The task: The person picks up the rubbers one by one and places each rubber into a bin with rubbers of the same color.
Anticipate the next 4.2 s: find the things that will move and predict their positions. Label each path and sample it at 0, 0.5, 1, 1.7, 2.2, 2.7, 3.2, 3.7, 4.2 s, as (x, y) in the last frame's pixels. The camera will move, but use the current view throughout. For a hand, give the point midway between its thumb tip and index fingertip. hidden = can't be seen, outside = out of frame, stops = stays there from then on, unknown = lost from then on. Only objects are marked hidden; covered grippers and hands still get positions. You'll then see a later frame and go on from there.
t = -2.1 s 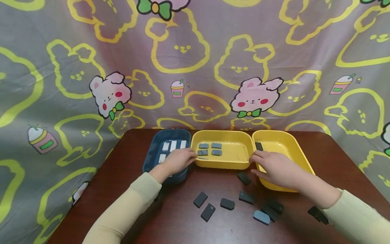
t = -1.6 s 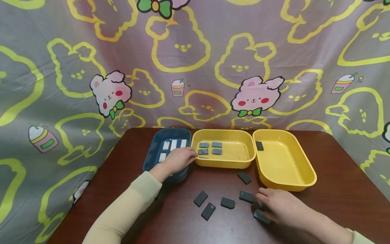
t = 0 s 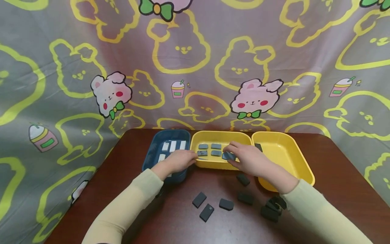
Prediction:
blue-gray rubber: (229, 156) (218, 152) hidden hidden (217, 160) stops
left hand: (198, 163) (199, 164) (198, 164) (199, 164) (199, 164) (217, 161) (245, 181) (246, 181) (247, 184)
right hand: (226, 160) (215, 155) (216, 161) (217, 160) (236, 144) (292, 150) (307, 163) (305, 170) (305, 169)

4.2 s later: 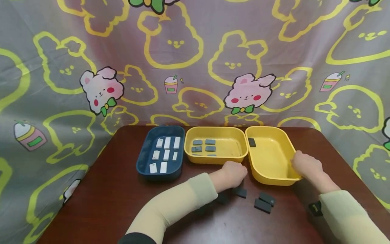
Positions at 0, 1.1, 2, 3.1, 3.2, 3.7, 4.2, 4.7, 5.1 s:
black rubber: (194, 195) (194, 195) (194, 195) (194, 195) (194, 195) (194, 195) (195, 193) (195, 191) (215, 176)
left hand: (240, 179) (261, 155) (261, 158) (213, 166) (206, 176) (197, 195) (196, 194) (198, 193) (217, 177)

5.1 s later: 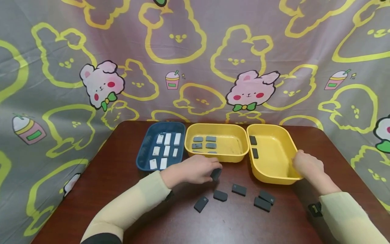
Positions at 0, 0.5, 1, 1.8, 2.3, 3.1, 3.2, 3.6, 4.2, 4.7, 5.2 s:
black rubber: (216, 174) (242, 153) (267, 157) hidden hidden hidden hidden hidden (258, 166) stops
left hand: (217, 175) (244, 154) (268, 159) (264, 165) (266, 166) (268, 166) (268, 166) (266, 166) (248, 155) (211, 165) (204, 207)

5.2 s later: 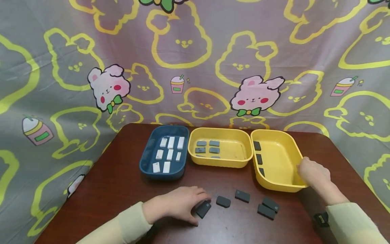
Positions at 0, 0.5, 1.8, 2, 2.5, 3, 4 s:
black rubber with a small mark: (204, 209) (203, 210) (237, 167) (246, 156) (269, 150) (274, 161) hidden
left hand: (206, 212) (204, 212) (237, 169) (248, 157) (267, 152) (272, 162) (272, 173)

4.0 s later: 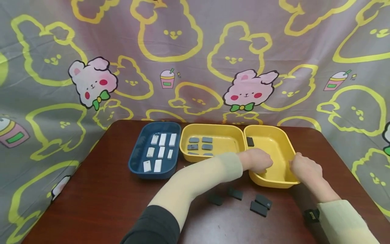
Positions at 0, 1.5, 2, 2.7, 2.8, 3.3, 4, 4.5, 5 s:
left hand: (265, 170) (264, 157) (267, 158) (267, 158) (267, 157) (269, 153) (270, 153) (271, 154) (266, 128)

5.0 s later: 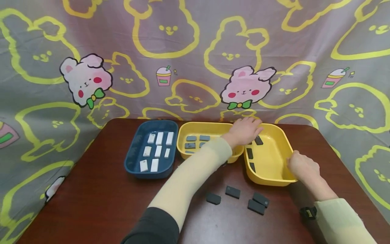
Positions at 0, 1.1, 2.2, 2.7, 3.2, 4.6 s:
black rubber with rounded corners: (213, 199) (217, 197) (214, 192) (232, 158) (250, 136) hidden
left hand: (263, 126) (220, 197) (216, 192) (234, 162) (252, 138) (264, 155)

